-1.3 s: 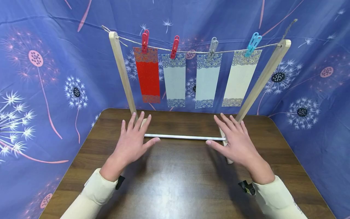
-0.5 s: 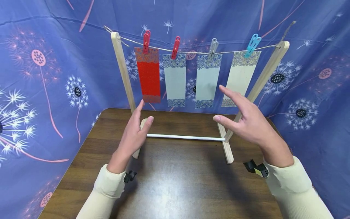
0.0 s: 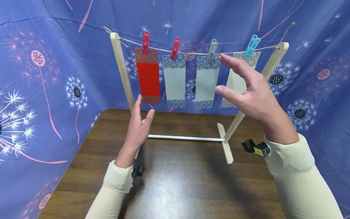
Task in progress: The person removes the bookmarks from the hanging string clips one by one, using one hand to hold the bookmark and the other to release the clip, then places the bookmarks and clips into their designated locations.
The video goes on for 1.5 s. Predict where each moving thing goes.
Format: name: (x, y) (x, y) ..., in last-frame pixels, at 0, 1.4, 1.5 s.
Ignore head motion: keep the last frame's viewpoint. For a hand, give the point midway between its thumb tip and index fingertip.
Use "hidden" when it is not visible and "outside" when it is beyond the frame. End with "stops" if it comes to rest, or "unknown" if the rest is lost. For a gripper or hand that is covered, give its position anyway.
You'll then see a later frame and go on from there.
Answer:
right hand: (223, 72) (175, 17) unknown

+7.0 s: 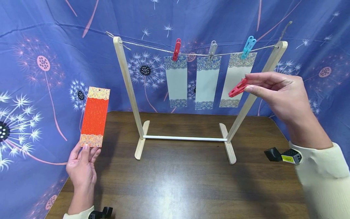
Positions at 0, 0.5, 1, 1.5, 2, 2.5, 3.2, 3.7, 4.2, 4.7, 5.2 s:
red bookmark with gold ends: (95, 117) (98, 124) (102, 132) (105, 140) (107, 146) (107, 149) (109, 152) (110, 152) stops
red clothespin: (238, 88) (251, 102) (259, 120) (259, 136) (260, 145) (262, 151) (263, 159) (261, 160) stops
left hand: (86, 143) (87, 150) (89, 156) (89, 161) (90, 165) (91, 168) (90, 170) (89, 171) (88, 172) (87, 171) (91, 165)
right hand: (253, 83) (267, 100) (274, 120) (273, 136) (272, 146) (273, 153) (273, 159) (272, 160) (273, 159) (274, 159) (287, 148)

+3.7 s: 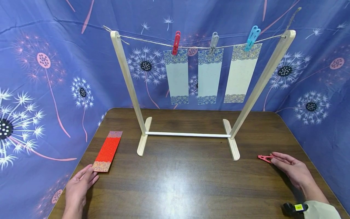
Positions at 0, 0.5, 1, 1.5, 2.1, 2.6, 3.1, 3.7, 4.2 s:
left hand: (92, 167) (91, 168) (90, 168) (93, 162) (97, 147) (99, 128) (112, 118) (131, 109) (149, 102)
right hand: (278, 158) (279, 157) (280, 156) (294, 145) (310, 121) (325, 94) (331, 67) (327, 35) (320, 13)

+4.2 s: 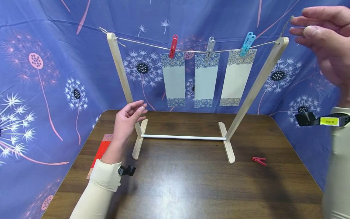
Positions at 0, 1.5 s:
left hand: (145, 105) (167, 98)
right hand: (312, 22) (213, 2)

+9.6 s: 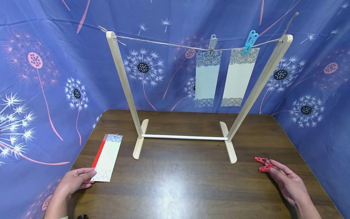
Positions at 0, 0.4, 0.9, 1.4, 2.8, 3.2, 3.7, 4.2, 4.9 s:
left hand: (97, 174) (97, 175) (96, 175) (96, 172) (112, 135) (121, 126) (141, 118) (159, 111) (183, 106)

